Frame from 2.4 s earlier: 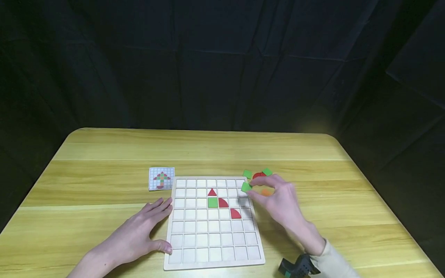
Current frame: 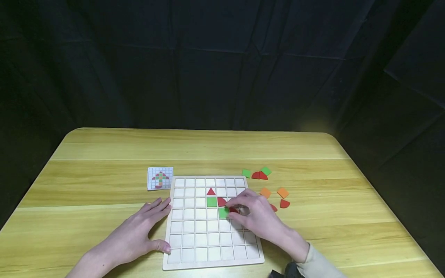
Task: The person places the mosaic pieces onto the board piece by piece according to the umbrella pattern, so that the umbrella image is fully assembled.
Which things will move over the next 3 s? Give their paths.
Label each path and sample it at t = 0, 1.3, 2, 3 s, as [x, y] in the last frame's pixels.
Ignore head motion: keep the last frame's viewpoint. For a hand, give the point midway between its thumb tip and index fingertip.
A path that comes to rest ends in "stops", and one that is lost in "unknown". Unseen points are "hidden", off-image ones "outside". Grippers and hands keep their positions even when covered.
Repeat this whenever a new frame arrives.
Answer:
orange square tile: [265, 193] [265, 192] [264, 190] [241, 199]
right hand: [235, 209] [267, 187] [267, 186] [246, 193]

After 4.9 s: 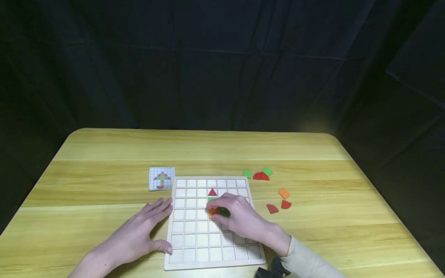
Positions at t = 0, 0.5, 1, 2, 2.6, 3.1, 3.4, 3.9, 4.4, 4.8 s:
red quarter-circle tile: [257, 176] [257, 176] [257, 176] [257, 176] [256, 177] [252, 180] [245, 184] [232, 190] [217, 196] [205, 201]
right hand: [217, 210] [226, 207] [248, 194] [264, 173] [263, 175] [260, 178] [253, 183] [241, 187] [227, 193] [214, 198]

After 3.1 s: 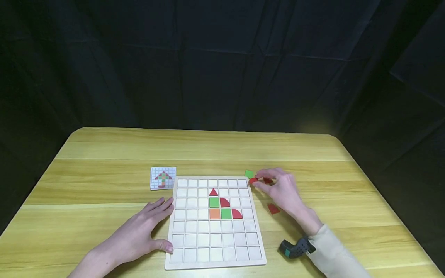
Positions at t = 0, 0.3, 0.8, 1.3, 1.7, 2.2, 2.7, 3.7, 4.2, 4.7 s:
red quarter-circle tile: [253, 181] [246, 185] [233, 190] [218, 196] [206, 201] stops
right hand: [261, 178] [254, 183] [242, 187] [228, 193] [215, 198] [211, 199] [213, 200] [238, 187] [267, 169] [277, 168]

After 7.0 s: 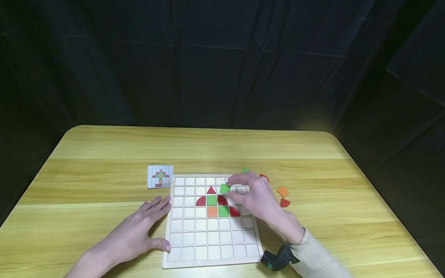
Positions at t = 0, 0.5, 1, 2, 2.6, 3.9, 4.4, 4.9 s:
green square tile: [225, 189] [205, 208] [201, 212] stops
red quarter-circle tile: hidden [272, 207] [272, 207] [272, 207] [272, 207] [268, 206] [267, 205] [256, 203]
right hand: [234, 186] [215, 204] [210, 206] [210, 207] [233, 196] [272, 203] [272, 201] [263, 199]

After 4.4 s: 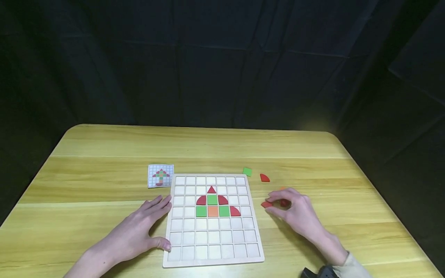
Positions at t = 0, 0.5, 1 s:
red quarter-circle tile: [267, 205] [256, 202] [227, 207]
right hand: [273, 201] [264, 199] [235, 205]

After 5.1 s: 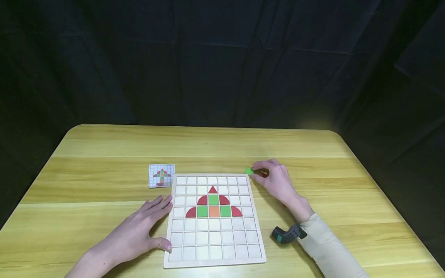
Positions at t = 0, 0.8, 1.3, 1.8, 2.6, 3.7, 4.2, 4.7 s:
green square tile: [249, 171] [250, 179] [237, 196] [222, 219] [215, 224] stops
right hand: [258, 170] [260, 178] [249, 195] [234, 215] [226, 219] [265, 195] [292, 186] [292, 187]

